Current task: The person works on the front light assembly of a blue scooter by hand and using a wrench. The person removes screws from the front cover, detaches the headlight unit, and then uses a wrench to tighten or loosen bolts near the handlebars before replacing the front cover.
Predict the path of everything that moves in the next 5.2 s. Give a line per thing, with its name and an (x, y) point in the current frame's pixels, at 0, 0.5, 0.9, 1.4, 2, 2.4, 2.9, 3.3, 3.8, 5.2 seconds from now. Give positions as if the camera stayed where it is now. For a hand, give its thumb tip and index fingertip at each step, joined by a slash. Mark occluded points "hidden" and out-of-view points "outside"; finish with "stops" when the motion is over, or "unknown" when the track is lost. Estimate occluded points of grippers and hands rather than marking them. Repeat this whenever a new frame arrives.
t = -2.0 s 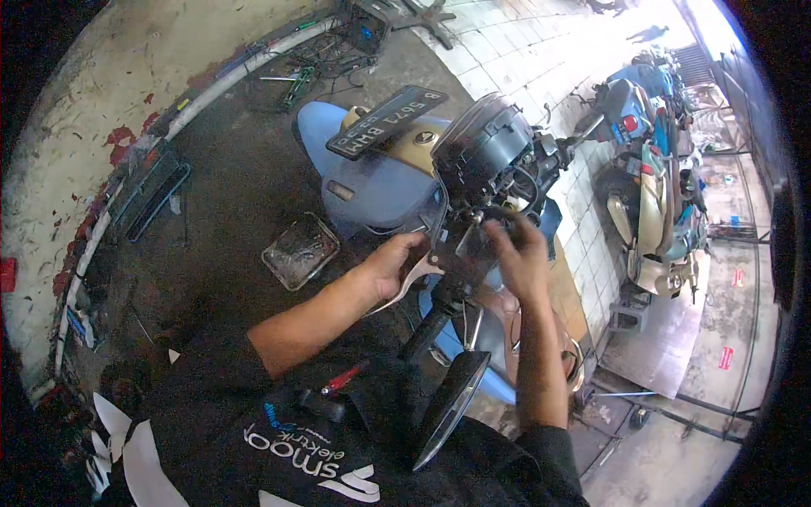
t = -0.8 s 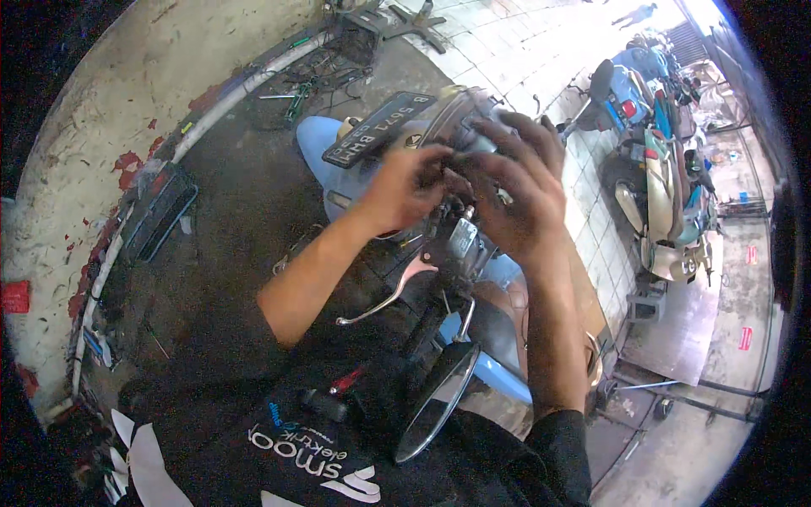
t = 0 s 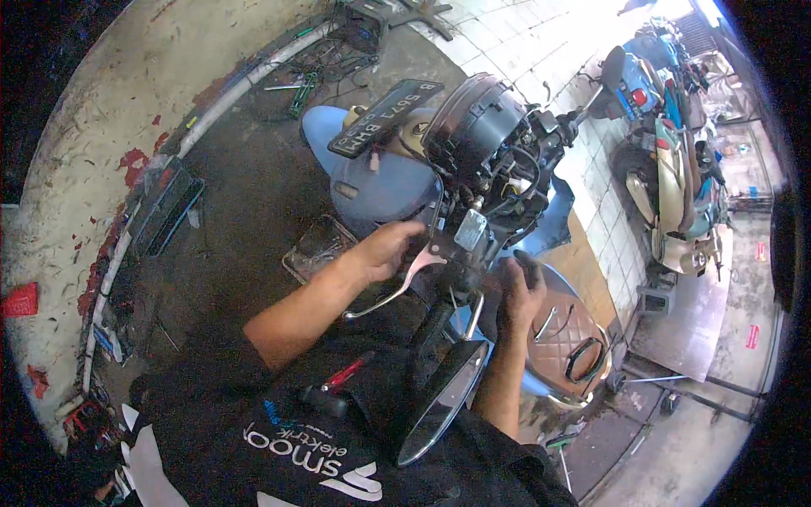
black brake switch cable: (438, 196) (416, 161) (438, 169) (435, 204) (448, 185) stops
scooter handlebar with headlight assembly: (499, 175) (499, 175) (499, 175) (509, 166) (488, 170) (481, 168) (482, 172) stops
left hand: (429, 229)/(444, 237) (428, 221)/(448, 228) (423, 224)/(441, 230) (424, 224)/(442, 231) (435, 227)/(454, 235) (427, 221)/(450, 225) (427, 223)/(449, 228) (415, 212)/(448, 221) stops
right hand: (512, 261)/(512, 255) (443, 186)/(449, 158) (464, 174)/(469, 169) (494, 225)/(509, 220) (456, 250)/(465, 233) (454, 250)/(468, 237) (450, 250)/(462, 231) (458, 252)/(462, 238) stops

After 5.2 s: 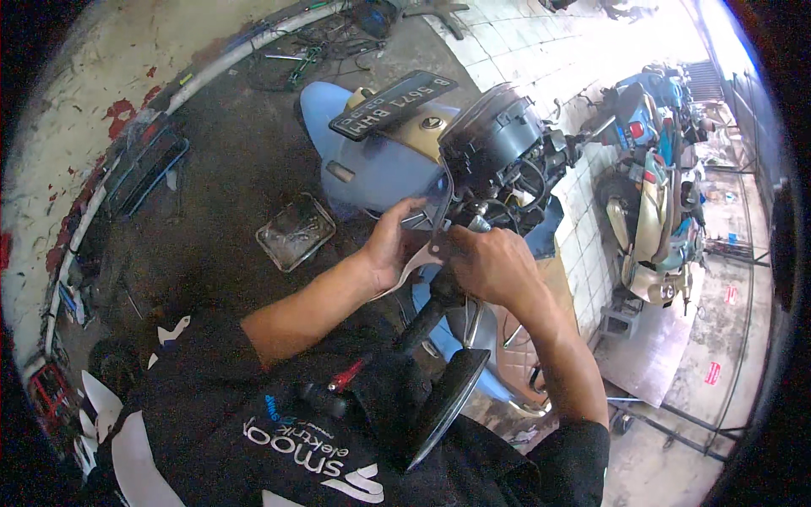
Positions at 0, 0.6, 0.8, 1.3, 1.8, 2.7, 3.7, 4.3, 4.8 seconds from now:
black brake switch cable: (449, 188) (447, 189) (451, 188) (448, 189) (451, 186) (448, 185) (449, 188) (446, 182) (421, 186)
scooter handlebar with headlight assembly: (507, 183) (505, 182) (508, 182) (504, 182) (508, 182) (506, 181) (506, 180) (508, 179) (482, 184)
left hand: (418, 202)/(447, 217) (413, 206)/(441, 218) (419, 203)/(447, 217) (411, 202)/(441, 215) (409, 193)/(431, 201) (413, 182)/(435, 195) (412, 195)/(422, 200) (433, 232)/(425, 203) (413, 228)/(400, 201)
right hand: (457, 255)/(455, 244) (453, 257)/(454, 242) (453, 256)/(455, 243) (454, 254)/(454, 241) (456, 255)/(457, 243) (450, 251)/(456, 244) (449, 252)/(454, 241) (509, 226)/(520, 206) (519, 170)/(508, 156)

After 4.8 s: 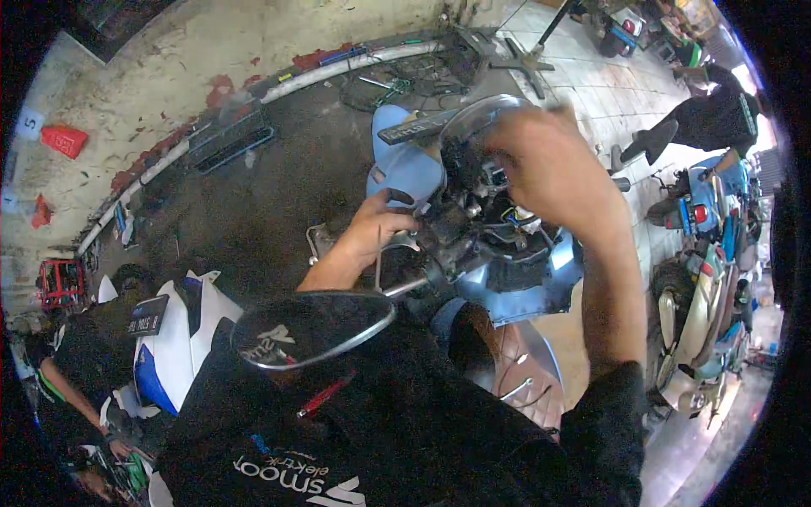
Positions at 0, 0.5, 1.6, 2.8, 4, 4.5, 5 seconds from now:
black brake switch cable: (437, 190) (429, 173) (472, 181) (456, 171) (473, 187) (468, 179) (460, 175)
scooter handlebar with headlight assembly: (497, 203) (508, 198) (522, 197) (515, 204) (523, 204) (509, 193) (509, 191)
left hand: (418, 225)/(417, 202) (418, 224)/(417, 204) (440, 237)/(443, 214) (438, 235)/(451, 216) (438, 222)/(458, 235) (439, 219)/(459, 233) (426, 212)/(447, 223)
right hand: (505, 163)/(496, 149) (507, 171)/(513, 162) (491, 187)/(506, 177) (470, 123)/(491, 102) (485, 227)/(537, 215) (440, 246)/(462, 229) (436, 244)/(462, 229)

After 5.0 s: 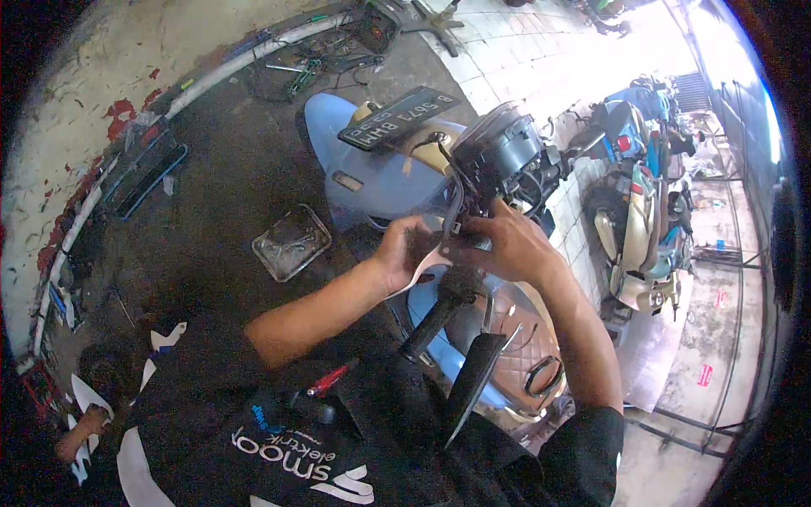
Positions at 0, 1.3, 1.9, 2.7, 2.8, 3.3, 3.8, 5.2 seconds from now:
black brake switch cable: (456, 180) (459, 176) (455, 181) (455, 177) (457, 180) (456, 180) (454, 179) (455, 221)
left hand: (432, 224)/(454, 229) (427, 201)/(447, 210) (421, 208)/(441, 216) (416, 199)/(443, 212) (419, 199)/(445, 216) (411, 205)/(439, 212) (412, 204)/(434, 215) (413, 213)/(435, 220)
right hand: (459, 256)/(469, 232) (457, 252)/(467, 235) (460, 249)/(469, 241) (463, 252)/(470, 246) (464, 253)/(468, 248) stops

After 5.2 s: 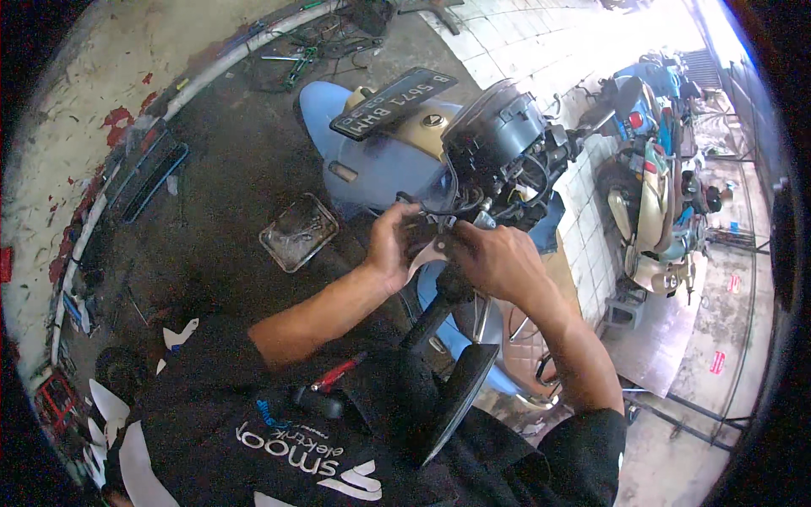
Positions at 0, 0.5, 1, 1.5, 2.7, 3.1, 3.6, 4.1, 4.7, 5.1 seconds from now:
black brake switch cable: (454, 210) (461, 214) (468, 204) (547, 192) (540, 285) (530, 330) (565, 365) (569, 357) (562, 367) (562, 367)
black brake switch cable: hidden hidden hidden hidden (503, 293) (503, 293) (503, 293) (503, 293) (512, 298) (541, 328)
left hand: (409, 204)/(434, 210) (413, 217)/(430, 216) (437, 223)/(454, 228) (439, 227)/(455, 235) (413, 220)/(420, 225) (313, 241)/(303, 233) (314, 318)/(298, 318) (324, 318)/(304, 308) (318, 324)/(301, 316) (317, 336)/(302, 332)
right hand: (456, 248)/(462, 236) (456, 249)/(462, 236) (462, 246)/(474, 228) (507, 196)/(529, 182) (563, 320)/(552, 314) (543, 340)/(537, 334) (557, 377)/(551, 375) (555, 369)/(565, 375) (531, 308)/(534, 306) (562, 318)/(559, 315)

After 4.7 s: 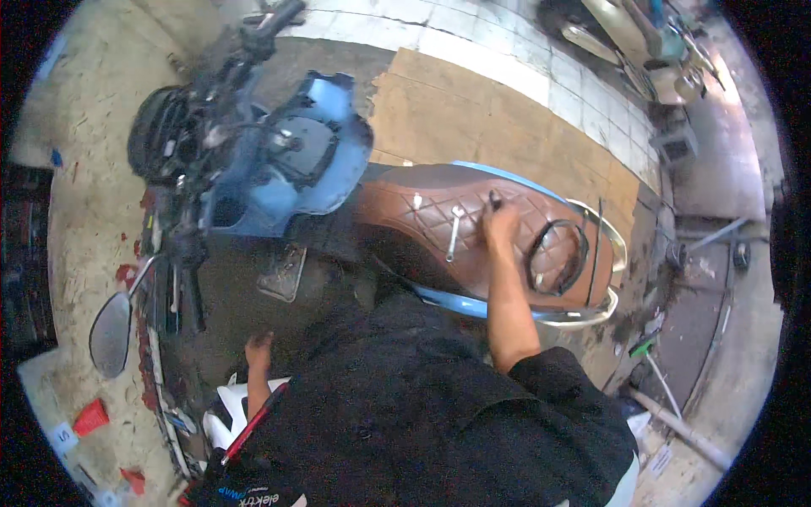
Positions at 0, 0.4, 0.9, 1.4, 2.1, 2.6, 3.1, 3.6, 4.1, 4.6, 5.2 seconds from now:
black brake switch cable: (494, 205) (542, 219) (579, 218) (521, 214) (255, 149) (267, 164) (271, 163) (267, 157) (265, 147) (273, 138) (270, 141)
left hand: (270, 335)/(262, 333) (271, 345)/(266, 346) (250, 326)/(247, 328) (185, 286)/(185, 286) (193, 216)/(205, 206) (206, 210)/(214, 199) (214, 209)/(221, 202) (200, 214)/(203, 200) (214, 203)/(220, 202) (213, 206)/(220, 202) (208, 207)/(217, 198)
right hand: (488, 205)/(496, 200) (524, 194)/(525, 192) (548, 204)/(553, 202) (399, 149)/(408, 144) (178, 180)/(173, 180) (184, 185)/(181, 183) (186, 186)/(184, 182) (189, 187)/(181, 174) (177, 189)/(177, 174) (193, 162)/(200, 153) (185, 172)/(204, 166)

